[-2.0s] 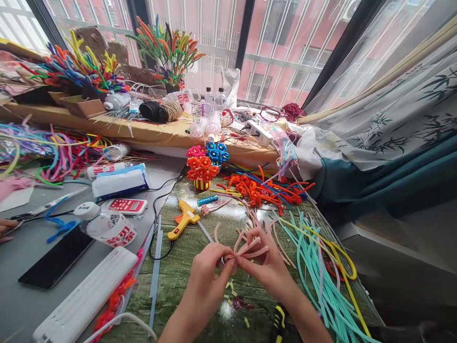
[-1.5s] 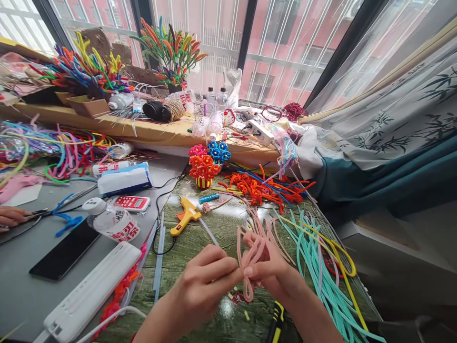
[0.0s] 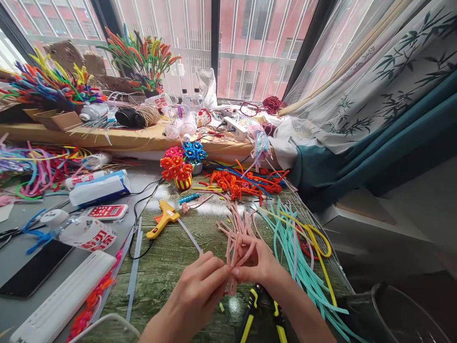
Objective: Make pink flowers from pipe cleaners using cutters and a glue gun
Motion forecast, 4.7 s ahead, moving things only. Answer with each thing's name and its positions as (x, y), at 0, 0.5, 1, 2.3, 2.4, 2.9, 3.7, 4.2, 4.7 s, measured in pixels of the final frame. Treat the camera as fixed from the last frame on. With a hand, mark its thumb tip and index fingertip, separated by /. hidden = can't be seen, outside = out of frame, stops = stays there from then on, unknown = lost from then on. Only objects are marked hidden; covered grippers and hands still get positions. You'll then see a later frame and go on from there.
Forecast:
pink pipe cleaner flower: (233, 264) (238, 297) (227, 273) (226, 270) (227, 270) (233, 275) (228, 273) (233, 275) (237, 273)
left hand: (229, 275)/(238, 279) (223, 306)/(232, 294) (227, 282)/(227, 287) (227, 284)/(228, 281) (227, 285)/(228, 287) (236, 295)/(236, 287) (235, 277)/(234, 285) (242, 274)/(242, 272) (246, 271)/(245, 277)
right hand: (229, 279)/(240, 261) (243, 316)/(245, 284) (221, 283)/(229, 284) (228, 278)/(222, 278) (227, 279)/(223, 278) (234, 282)/(227, 274) (230, 286)/(225, 281) (237, 282)/(231, 290) (235, 288)/(230, 294)

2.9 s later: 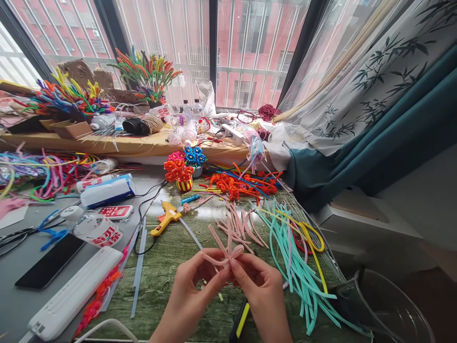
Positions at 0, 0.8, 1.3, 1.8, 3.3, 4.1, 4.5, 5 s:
pink pipe cleaner flower: (228, 257) (224, 255) (228, 257) (232, 255) (226, 232) (203, 220) (200, 212) (206, 215)
left hand: (230, 272)/(231, 267) (230, 256)/(230, 266) (235, 255)/(236, 256) (239, 252)/(239, 260) (229, 228)/(229, 235) (207, 218)/(208, 231) (197, 211)/(199, 216) (209, 217)/(212, 228)
right hand: (230, 263)/(223, 259) (225, 264)/(221, 263) (231, 261)/(227, 271) (230, 265)/(226, 274) (227, 244)/(226, 252) (204, 221)/(208, 225) (198, 210)/(203, 220) (206, 217)/(207, 230)

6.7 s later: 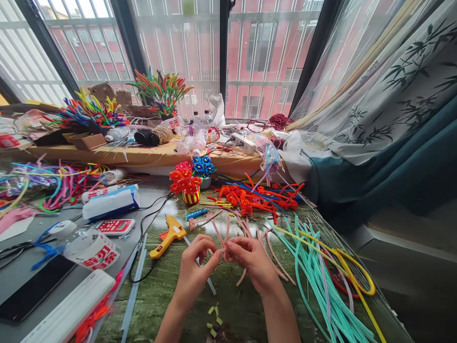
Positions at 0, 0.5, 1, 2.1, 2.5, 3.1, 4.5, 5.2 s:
pink pipe cleaner flower: (224, 247) (227, 244) (230, 249) (221, 248) (220, 249) (220, 250) (220, 251) (218, 254)
right hand: (227, 244)/(224, 250) (229, 236)/(226, 246) (231, 244)/(228, 255) (221, 250)/(224, 253) (218, 257)/(222, 257) (217, 258)/(220, 256) (218, 258)/(224, 259) (216, 260)/(218, 262)

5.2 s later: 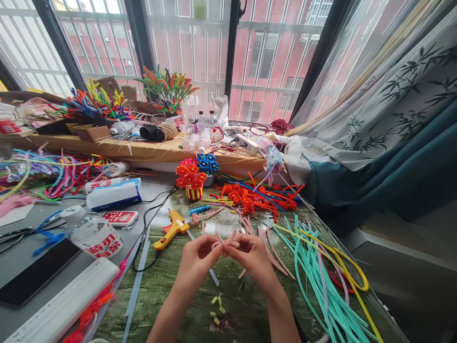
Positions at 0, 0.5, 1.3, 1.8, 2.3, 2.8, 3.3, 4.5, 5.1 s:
pink pipe cleaner flower: (225, 244) (228, 246) (230, 245) (228, 245) (231, 245) (233, 245) (230, 246) (236, 242) (237, 243)
left hand: (228, 246)/(226, 252) (223, 253)/(229, 254) (217, 248)/(218, 242) (229, 251)/(225, 253) (225, 246)/(223, 249) (230, 251)/(227, 253) (231, 250)/(230, 253) (243, 261)/(234, 245) (234, 250)/(235, 253)
right hand: (223, 248)/(225, 251) (225, 249)/(230, 253) (233, 245)/(232, 249) (226, 254)/(229, 254) (233, 245)/(235, 252) (234, 245)/(238, 252) (229, 254)/(231, 255) (238, 244)/(237, 245) (236, 249)/(239, 251)

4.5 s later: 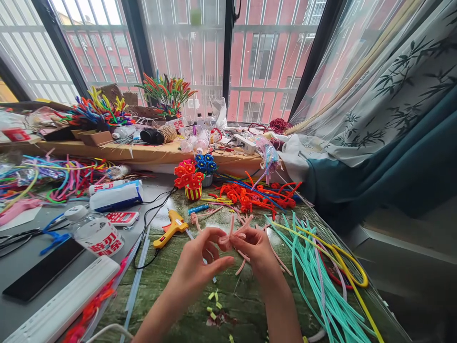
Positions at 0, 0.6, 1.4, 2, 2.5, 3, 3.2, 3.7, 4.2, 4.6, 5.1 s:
pink pipe cleaner flower: (229, 238) (229, 239) (227, 239) (224, 242) (221, 239) (223, 242) (230, 250) (223, 238) (224, 244) (222, 251) (227, 250)
left hand: (235, 256)/(227, 241) (227, 245)/(228, 249) (228, 241)/(230, 248) (226, 245)/(227, 256) (225, 246)/(226, 247) (217, 245)/(216, 249) (222, 239)/(219, 237) (223, 230)/(221, 234) (223, 236)/(220, 241) (220, 243)/(220, 250) (223, 243)/(225, 249)
right hand: (230, 239)/(230, 241) (228, 244)/(232, 246) (229, 239)/(227, 242) (228, 238)/(224, 244) (221, 252)/(219, 250) (222, 251)/(225, 253) (218, 257)/(222, 260) (227, 239)/(221, 236) (225, 247)/(221, 249) (221, 251)/(217, 258) (226, 248)/(220, 258)

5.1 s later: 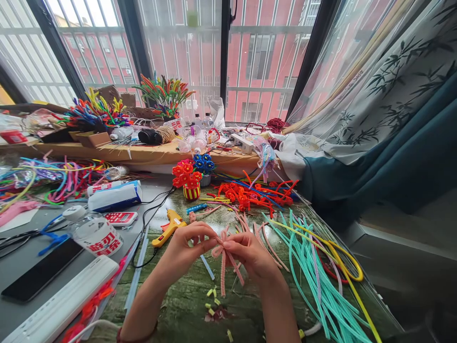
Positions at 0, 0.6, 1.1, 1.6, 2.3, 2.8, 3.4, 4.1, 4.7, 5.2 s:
pink pipe cleaner flower: (224, 247) (225, 228) (228, 220) (220, 238) (223, 242) stops
left hand: (220, 240)/(222, 246) (224, 230)/(225, 232) (225, 220)/(226, 221) (221, 251)/(227, 241) (225, 244)/(223, 249) (225, 240)/(224, 245) (225, 243)/(223, 248) (224, 241)/(224, 244) (226, 243)/(224, 247) (227, 246)/(224, 249)
right hand: (223, 244)/(218, 254) (232, 225)/(221, 238) (236, 221)/(235, 221) (219, 238)/(215, 241) (223, 235)/(223, 240) (226, 235)/(228, 240) (228, 238)/(227, 245) (226, 239)/(228, 242) (224, 243)/(222, 248) (222, 244)/(223, 249)

